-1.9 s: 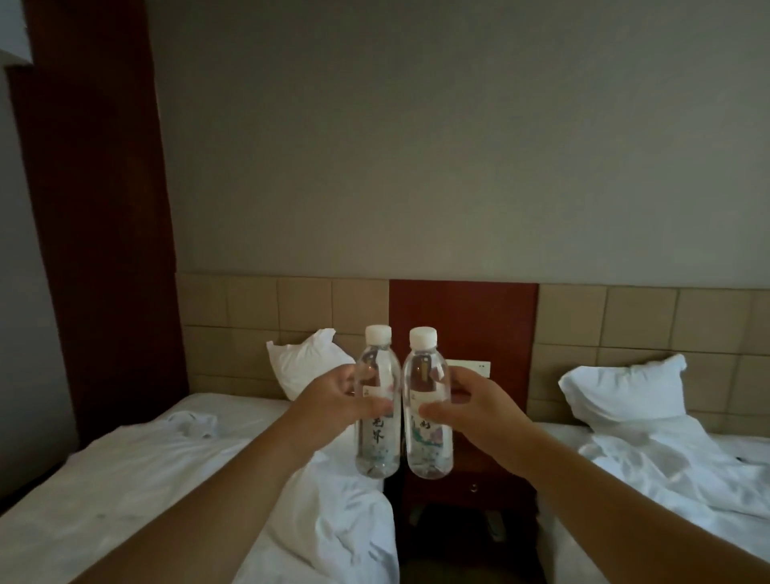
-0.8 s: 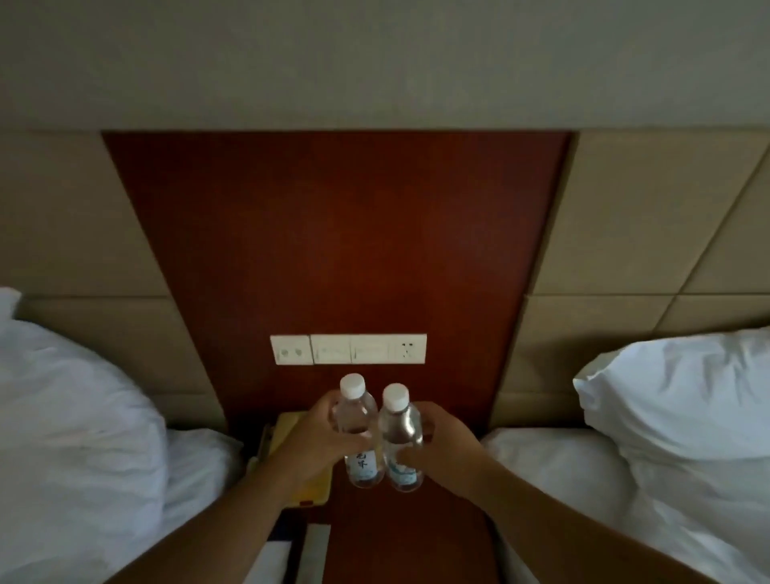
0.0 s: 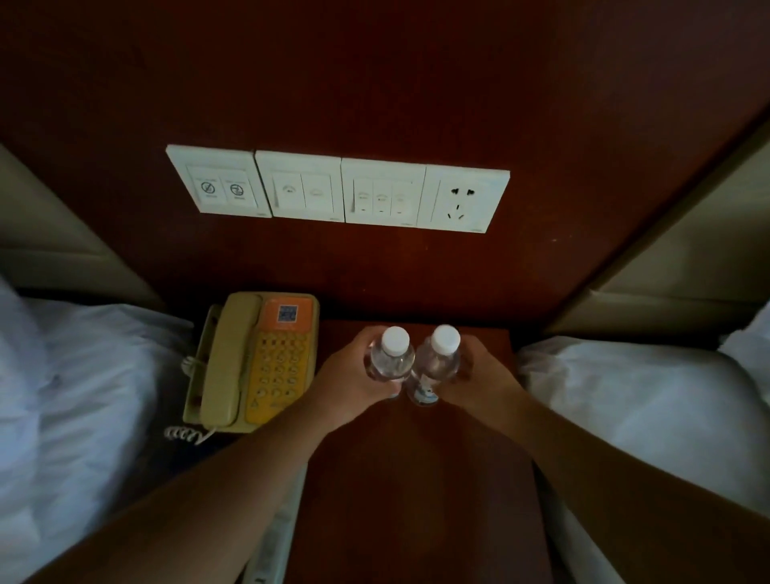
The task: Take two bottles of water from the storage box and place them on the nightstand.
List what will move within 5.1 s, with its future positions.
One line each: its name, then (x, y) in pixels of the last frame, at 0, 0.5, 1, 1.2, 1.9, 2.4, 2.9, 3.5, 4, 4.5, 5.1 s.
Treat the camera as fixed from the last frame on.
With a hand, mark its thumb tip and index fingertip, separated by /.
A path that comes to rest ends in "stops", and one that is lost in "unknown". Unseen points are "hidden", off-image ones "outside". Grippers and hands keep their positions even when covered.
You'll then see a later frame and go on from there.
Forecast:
left hand: (401, 389)/(393, 332) (381, 416)/(350, 320) unknown

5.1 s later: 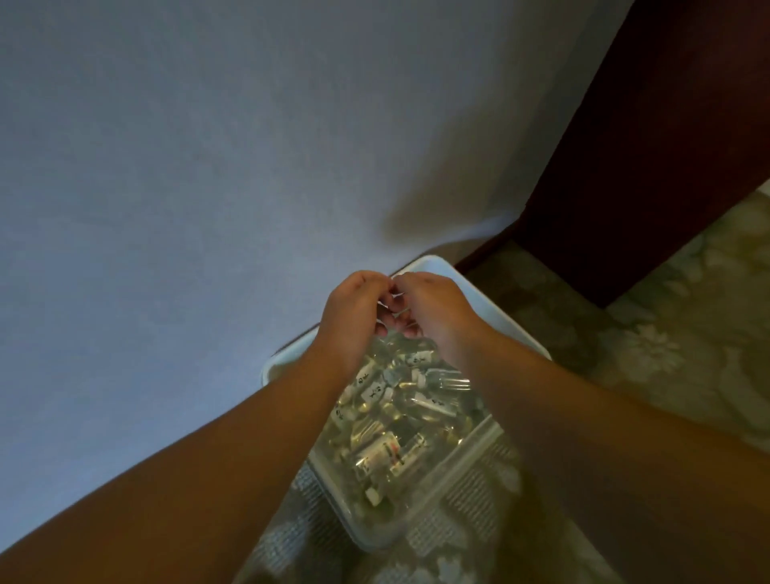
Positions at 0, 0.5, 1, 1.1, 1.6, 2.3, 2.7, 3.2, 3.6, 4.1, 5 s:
clear water bottle with white cap: hidden hidden hidden hidden (374, 365) (590, 11) hidden hidden hidden hidden hidden
clear water bottle with white cap: hidden (431, 407) (436, 384) (435, 385) (408, 350) outside hidden hidden hidden hidden hidden
left hand: (385, 292)/(396, 295) (382, 343)/(388, 351) (339, 390)/(336, 379) (332, 391)/(326, 379) (372, 366)/(378, 344) outside unknown
right hand: (398, 285)/(385, 297) (385, 343)/(380, 350) (433, 425)/(412, 386) (425, 428)/(409, 389) (395, 348)/(395, 338) outside unknown

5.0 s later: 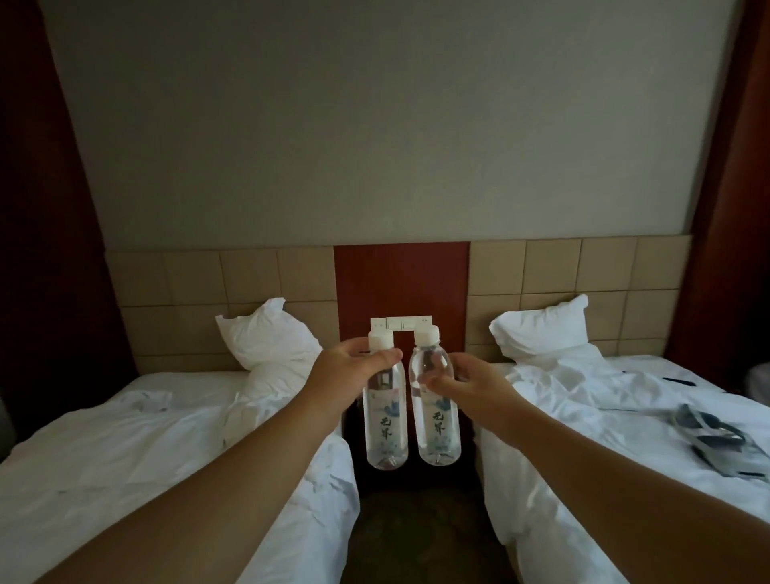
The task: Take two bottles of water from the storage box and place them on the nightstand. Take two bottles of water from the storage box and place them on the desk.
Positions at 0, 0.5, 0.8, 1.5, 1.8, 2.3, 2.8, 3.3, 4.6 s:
clear water bottle with white cap: (385, 401) (401, 306) (411, 296) (416, 328) (417, 349) (420, 356) (419, 353) (420, 333) hidden
clear water bottle with white cap: (434, 397) (423, 306) (431, 301) (428, 331) (427, 347) (430, 358) (429, 361) (428, 332) hidden
left hand: (400, 346)/(389, 344) (415, 296)/(408, 291) (419, 289)/(413, 286) (421, 330)/(417, 329) (421, 352)/(418, 351) (424, 359)/(419, 356) (424, 357)/(415, 352) (389, 311)/(394, 308) outside
right hand: (423, 377)/(422, 372) (425, 314)/(429, 300) (430, 310)/(433, 300) (427, 339)/(428, 331) (426, 355)/(426, 345) (431, 369)/(429, 354) (429, 370)/(430, 360) (416, 315)/(414, 308) outside

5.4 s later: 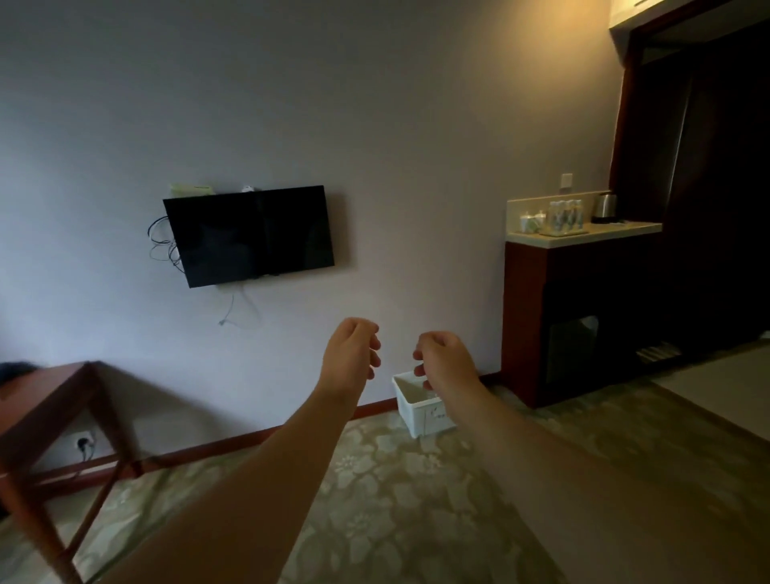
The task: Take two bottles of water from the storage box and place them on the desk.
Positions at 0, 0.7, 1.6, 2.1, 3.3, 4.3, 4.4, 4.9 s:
clear water bottle with green-patterned label: hidden hidden hidden (420, 344) (417, 405) (409, 342) (403, 329) (368, 277)
clear water bottle with white cap: hidden hidden hidden (436, 349) (438, 395) (426, 348) (421, 337) (377, 274)
left hand: (369, 328)/(378, 333) (383, 275)/(388, 278) (409, 281)/(413, 281) (416, 332)/(418, 331) (425, 408)/(418, 404) (409, 345)/(405, 342) (403, 330)/(399, 328) (367, 274)/(365, 273)
right hand: (424, 337)/(417, 337) (415, 277)/(412, 279) (417, 279)/(416, 281) (423, 332)/(422, 334) (435, 389)/(436, 390) (423, 341)/(420, 349) (418, 331)/(416, 338) (375, 275)/(371, 278)

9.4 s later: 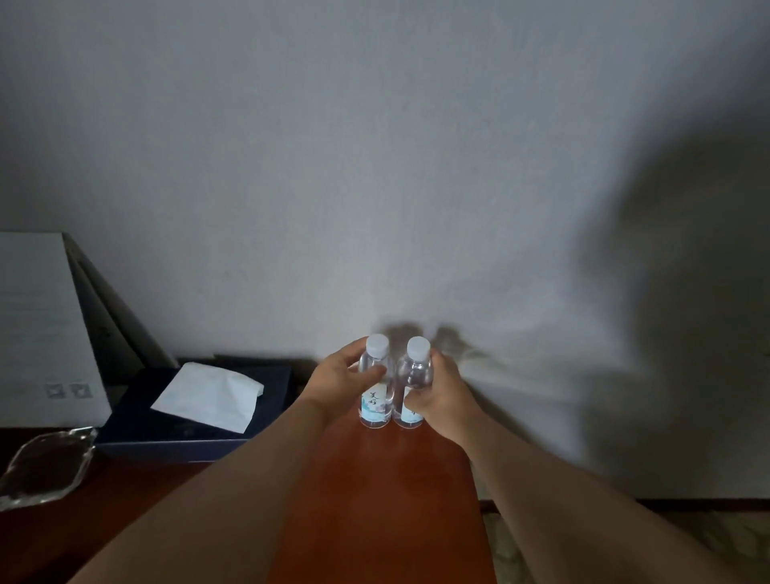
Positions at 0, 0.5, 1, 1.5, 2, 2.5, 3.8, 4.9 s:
left hand: (381, 370)/(382, 339) (385, 338)/(350, 313) outside unknown
right hand: (403, 399)/(406, 366) (416, 393)/(436, 347) outside unknown

